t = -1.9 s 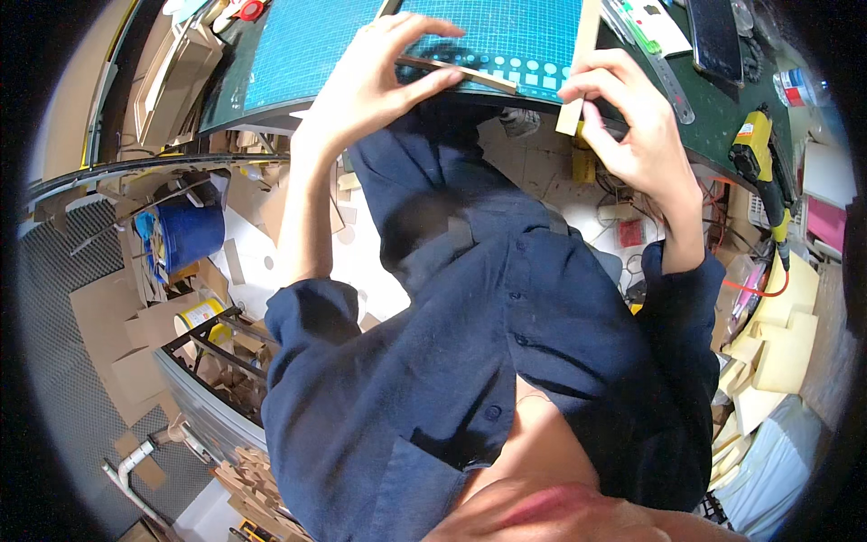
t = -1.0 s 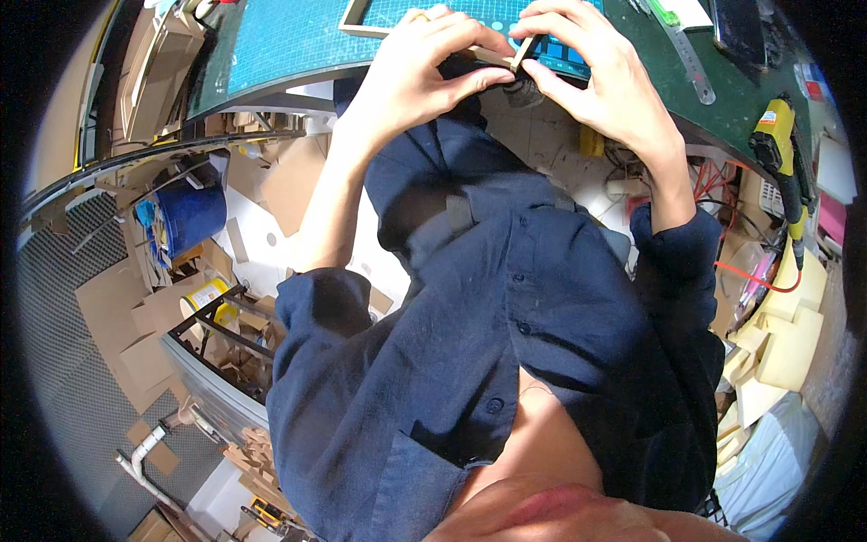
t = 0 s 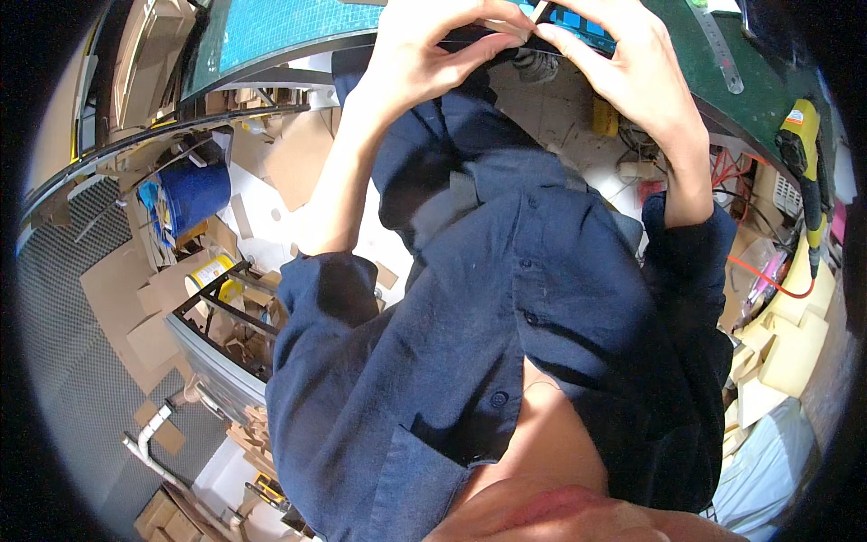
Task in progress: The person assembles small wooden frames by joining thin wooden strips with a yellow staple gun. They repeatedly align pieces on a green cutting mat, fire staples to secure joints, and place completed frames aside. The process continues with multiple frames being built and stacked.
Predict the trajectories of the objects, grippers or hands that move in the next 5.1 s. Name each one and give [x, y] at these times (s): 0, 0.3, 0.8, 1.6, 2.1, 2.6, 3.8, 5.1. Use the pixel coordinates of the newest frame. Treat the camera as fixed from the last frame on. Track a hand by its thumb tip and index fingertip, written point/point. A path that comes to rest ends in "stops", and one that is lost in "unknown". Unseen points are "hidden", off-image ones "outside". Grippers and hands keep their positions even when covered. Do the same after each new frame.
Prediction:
wooden frame assembly: [481, 19] [493, 24] [506, 22] [513, 27] [514, 28] [510, 27] [453, 12] [507, 26]
left hand: [509, 42]/[521, 24] [513, 49]/[524, 29] [497, 30]/[523, 18] [492, 29]/[521, 28] [487, 32]/[513, 30] stops

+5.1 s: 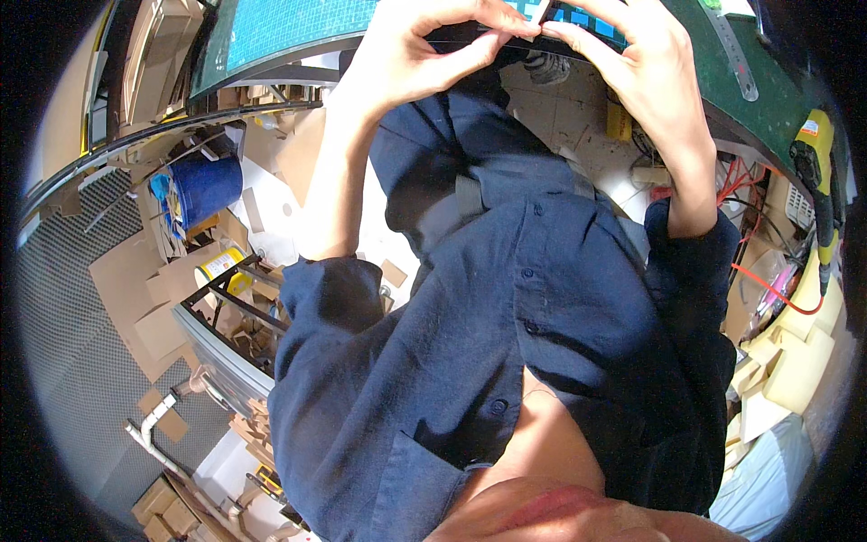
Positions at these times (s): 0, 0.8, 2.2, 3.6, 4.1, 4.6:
yellow staple gun: [813, 154] [813, 154] [820, 248] [639, 122] stops
thin wooden strip: [542, 11] [541, 14] [537, 20] [532, 25] stops
left hand: [497, 38]/[522, 29] [500, 41]/[527, 29] [494, 41]/[519, 31] [484, 47]/[508, 31] [485, 48]/[507, 32] [484, 45]/outside
right hand: [563, 26]/outside [546, 43]/outside [798, 247]/[823, 216] [605, 149]/[591, 118] [606, 153]/[590, 119] [602, 144]/[596, 108]

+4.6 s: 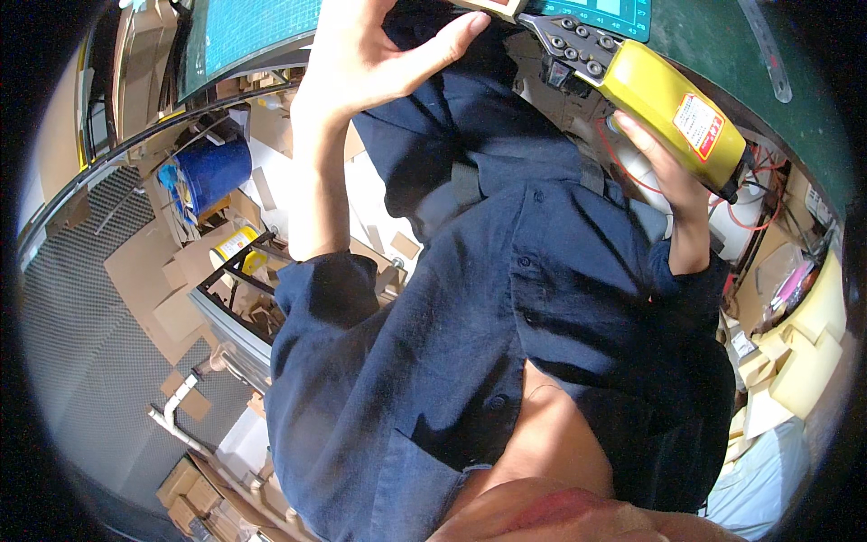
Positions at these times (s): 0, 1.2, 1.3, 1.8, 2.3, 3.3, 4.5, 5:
yellow staple gun: [657, 106] [657, 105] [658, 105] [713, 132] hidden hidden hidden hidden
wooden frame assembly: [499, 7] [499, 9] [499, 9] [500, 1] outside outside outside outside
thin wooden strip: [519, 4] [518, 5] [518, 5] outside outside outside outside outside
thin wooden strip: hidden hidden hidden hidden hidden hidden [145, 17] outside
left hand: [467, 26]/outside [461, 5]/outside [460, 6]/outside [499, 28]/outside [512, 19]/[516, 3] [374, 17]/outside [144, 29]/[142, 31] outside
right hand: [611, 131]/[605, 90] [608, 126]/[600, 88] [609, 126]/[599, 89] [670, 146]/[675, 117] unknown

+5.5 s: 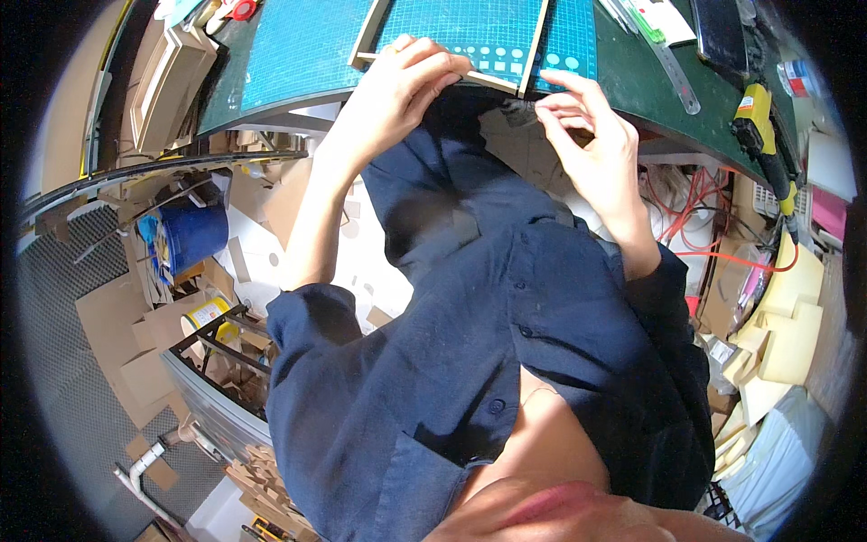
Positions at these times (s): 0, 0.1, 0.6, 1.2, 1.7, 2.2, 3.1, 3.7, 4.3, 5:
wooden frame assembly: [454, 27] [454, 27] [454, 43] [444, 53] [444, 62] [451, 67] [491, 77] [504, 77] stops
thin wooden strip: [370, 24] [370, 24] [365, 40] [355, 47] [352, 54] stops
thin wooden strip: [447, 70] [446, 72] [444, 73] [438, 68] [434, 67] [435, 69] [479, 74] [378, 59] stops
left hand: [449, 81]/[464, 67] [448, 82]/[467, 68] [449, 85]/[476, 69] [472, 87]/[490, 60] [491, 93]/[503, 74] [485, 92]/[500, 82] [479, 89]/[501, 74] [480, 84]/[499, 74] [476, 81]/[497, 76] [471, 83]/[494, 78]
right hand: [543, 111]/[546, 76] [535, 112]/[544, 82] [514, 101]/[526, 89] [504, 99]/[510, 92] stops

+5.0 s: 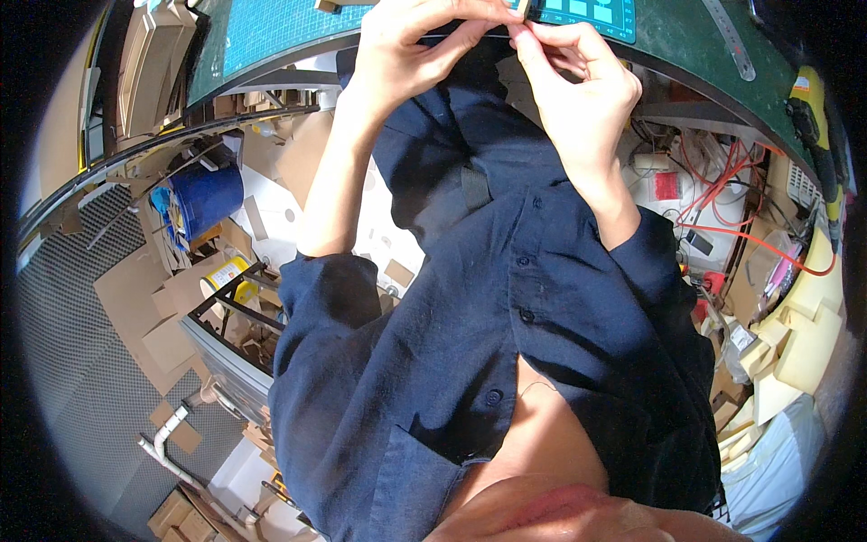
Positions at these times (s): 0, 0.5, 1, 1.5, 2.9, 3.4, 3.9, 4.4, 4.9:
yellow staple gun: [809, 112] [809, 112] [811, 121] [817, 125] [641, 90] stops
thin wooden strip: [358, 3] [357, 2] hidden hidden hidden hidden hidden [504, 21] [506, 21]
left hand: [478, 20]/[506, 13] [478, 21]/[505, 13] [476, 20]/[504, 16] [474, 21]/[499, 16] [479, 22]/[505, 18] [480, 22]/[506, 18] [481, 22]/[500, 13] [474, 24]/outside [476, 25]/outside

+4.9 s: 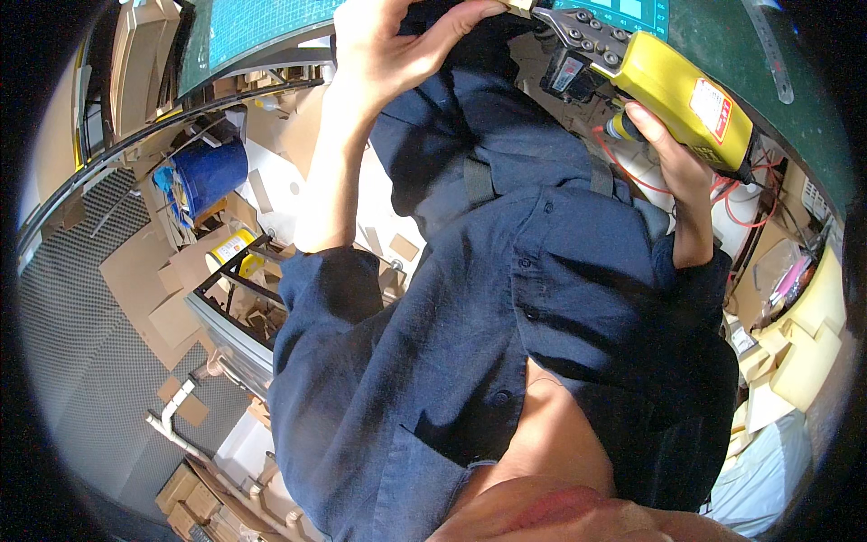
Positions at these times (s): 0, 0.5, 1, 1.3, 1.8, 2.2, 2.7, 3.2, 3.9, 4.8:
yellow staple gun: [669, 89] [669, 89] [825, 258] hidden hidden hidden hidden hidden hidden hidden
wooden frame assembly: [520, 5] [521, 5] outside outside outside outside outside outside outside outside
thin wooden strip: [513, 5] [515, 5] outside outside outside outside outside outside outside outside
left hand: [478, 8]/outside [482, 5]/outside [516, 20]/outside outside outside outside unknown
right hand: [621, 113]/[611, 86] [624, 126]/[611, 90] [788, 250]/[799, 225] unknown

